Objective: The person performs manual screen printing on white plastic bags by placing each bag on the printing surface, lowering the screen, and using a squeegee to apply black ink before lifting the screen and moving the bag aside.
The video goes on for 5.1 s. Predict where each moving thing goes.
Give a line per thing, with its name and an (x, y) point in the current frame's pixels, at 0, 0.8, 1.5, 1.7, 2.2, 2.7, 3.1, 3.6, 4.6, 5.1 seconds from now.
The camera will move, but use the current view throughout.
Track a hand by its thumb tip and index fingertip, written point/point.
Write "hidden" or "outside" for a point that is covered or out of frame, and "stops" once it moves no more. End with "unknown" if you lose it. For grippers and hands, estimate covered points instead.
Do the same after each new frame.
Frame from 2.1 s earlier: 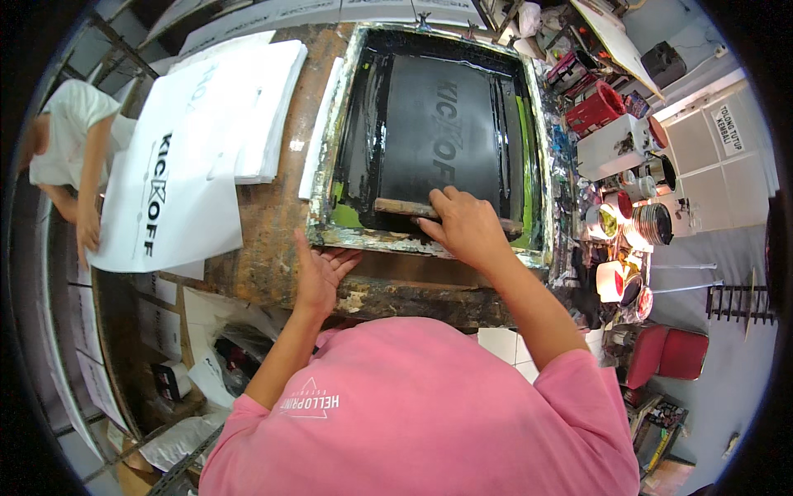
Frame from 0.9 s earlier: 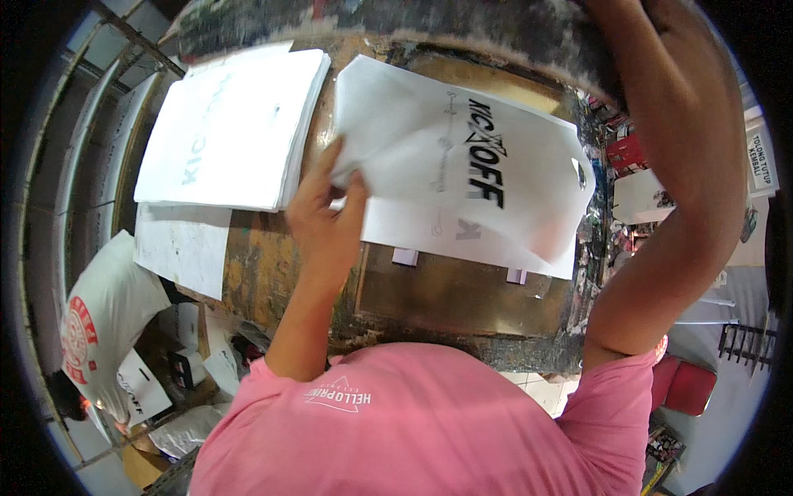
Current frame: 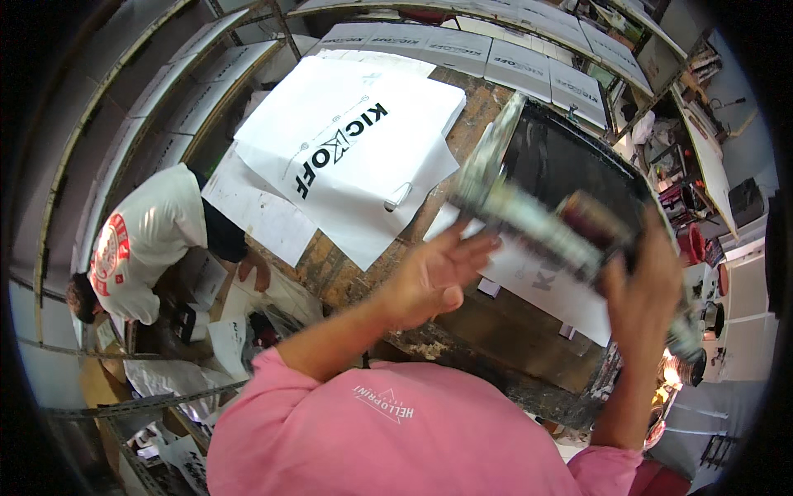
ink-stained screen printing frame: (576, 198) (546, 240) (560, 240) (599, 236) (610, 136) (618, 119) (596, 127) (591, 134) (553, 233) (552, 238)
wooden squeegee: (613, 238) (567, 205) (556, 318) (610, 249) (671, 141) (668, 135) (667, 131) (672, 147) (587, 177) (565, 233)
white KICKOFF plastic bag: (539, 273) (539, 273) (539, 273) (539, 273) (550, 235) (556, 232) (507, 223) (337, 174) (364, 163) (364, 163)
left hand: (440, 254)/(463, 200) (395, 279)/(435, 295) (408, 279)/(453, 282) (400, 247)/(490, 236) (501, 292)/(474, 236) (531, 262)/(511, 213) (400, 198)/(394, 153) (237, 177)/(228, 153) (414, 271)/(451, 293) (411, 274)/(446, 295)
right hand: (619, 261)/(642, 214) (552, 205)/(563, 196) (543, 325)/(562, 305) (605, 266)/(628, 252) (700, 165)/(699, 179) (709, 139)/(703, 167) (693, 154)/(696, 145) (691, 167)/(701, 151) (577, 175)/(577, 163) (549, 234)/(559, 222)

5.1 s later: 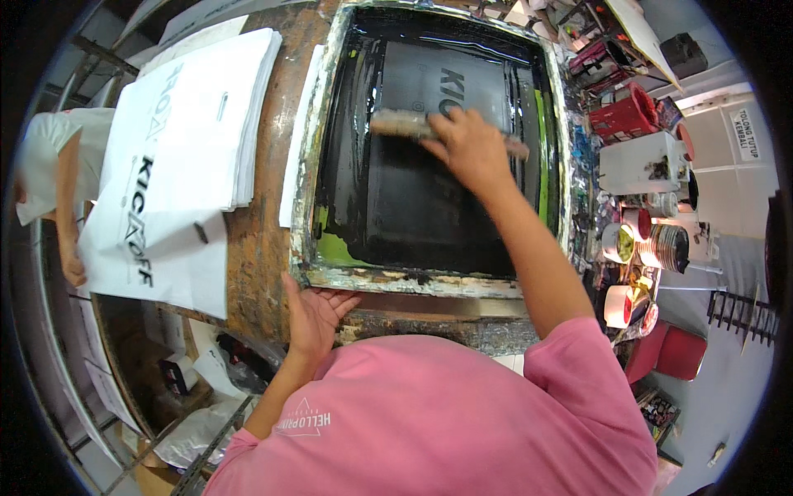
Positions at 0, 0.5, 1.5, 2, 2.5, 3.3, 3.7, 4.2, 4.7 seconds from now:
ink-stained screen printing frame: (434, 146) (444, 149) (316, 13) outside outside (428, 144) (436, 142) (429, 140) (462, 177)
wooden squeegee: (449, 134) (452, 237) outside outside outside (438, 265) (447, 155) (446, 90) (462, 234)
white KICKOFF plastic bag: hidden hidden (422, 156) (443, 127) (206, 135) (171, 154) stops
left hand: (280, 271)/(337, 264) (285, 262)/(337, 251) (382, 239)/(318, 193) (334, 139)/(306, 98) (112, 206)/(102, 186) (257, 269)/(333, 254) (267, 279)/(331, 268) (274, 274)/(336, 261) (181, 329)/(286, 267)
right hand: (428, 143)/(436, 123) (427, 251)/(445, 235) unknown

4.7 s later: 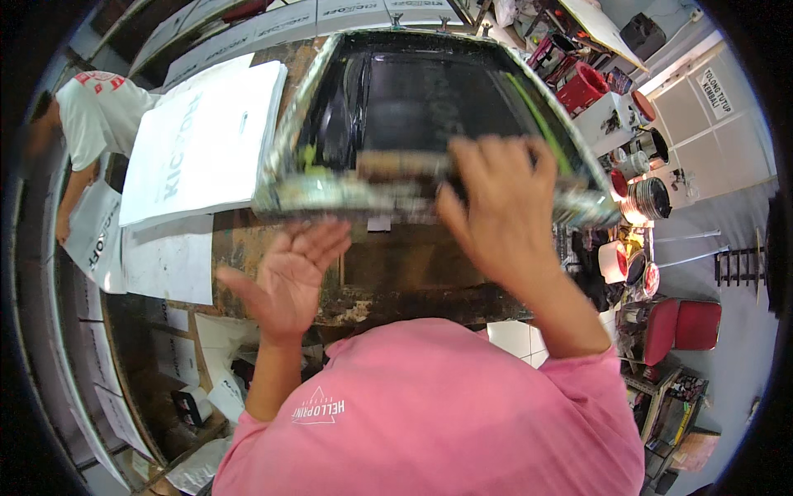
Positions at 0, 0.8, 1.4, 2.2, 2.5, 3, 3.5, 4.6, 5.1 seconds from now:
ink-stained screen printing frame: (431, 124) (384, 63) (343, 19) (416, 137) (417, 144) (420, 145) (424, 134) outside (349, 16)
wooden squeegee: (440, 167) (438, 54) outside (426, 77) (424, 77) (433, 228) (438, 207) outside outside
white KICKOFF plastic bag: hidden (425, 124) (210, 178) (199, 155) (199, 155) (199, 155) (199, 155) hidden hidden
white KICKOFF plastic bag: hidden (412, 185) (412, 185) hidden hidden hidden hidden (414, 121) (254, 155)
left hand: (210, 275)/(307, 217) (338, 146)/(318, 117) (124, 203)/(111, 188) (292, 253)/(337, 250) (289, 263)/(332, 262) (289, 252)/(330, 249) (261, 252)/(315, 235) (380, 146)/(350, 118) (151, 194)/(140, 166)

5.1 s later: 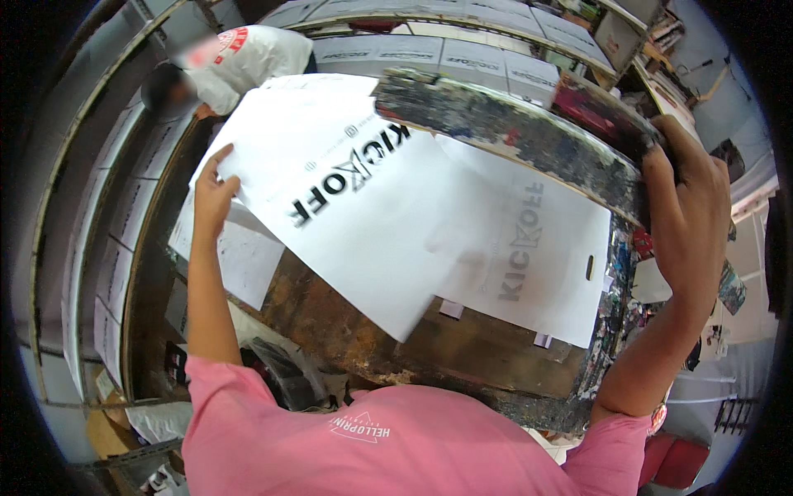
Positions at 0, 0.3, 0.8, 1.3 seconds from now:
ink-stained screen printing frame: (520, 126) (520, 143) (514, 237) (507, 239)
wooden squeegee: (619, 119) (620, 140) (495, 338) (519, 220)
white KICKOFF plastic bag: (353, 192) (295, 160) (300, 145) (300, 145)
left hand: (234, 183)/(231, 148) (243, 158)/(223, 135) (359, 305)/(408, 317) (353, 318)/(401, 329)
right hand: (655, 147)/(662, 127) (649, 175)/(663, 134) (483, 348)/(492, 325) (503, 228)/(510, 210)

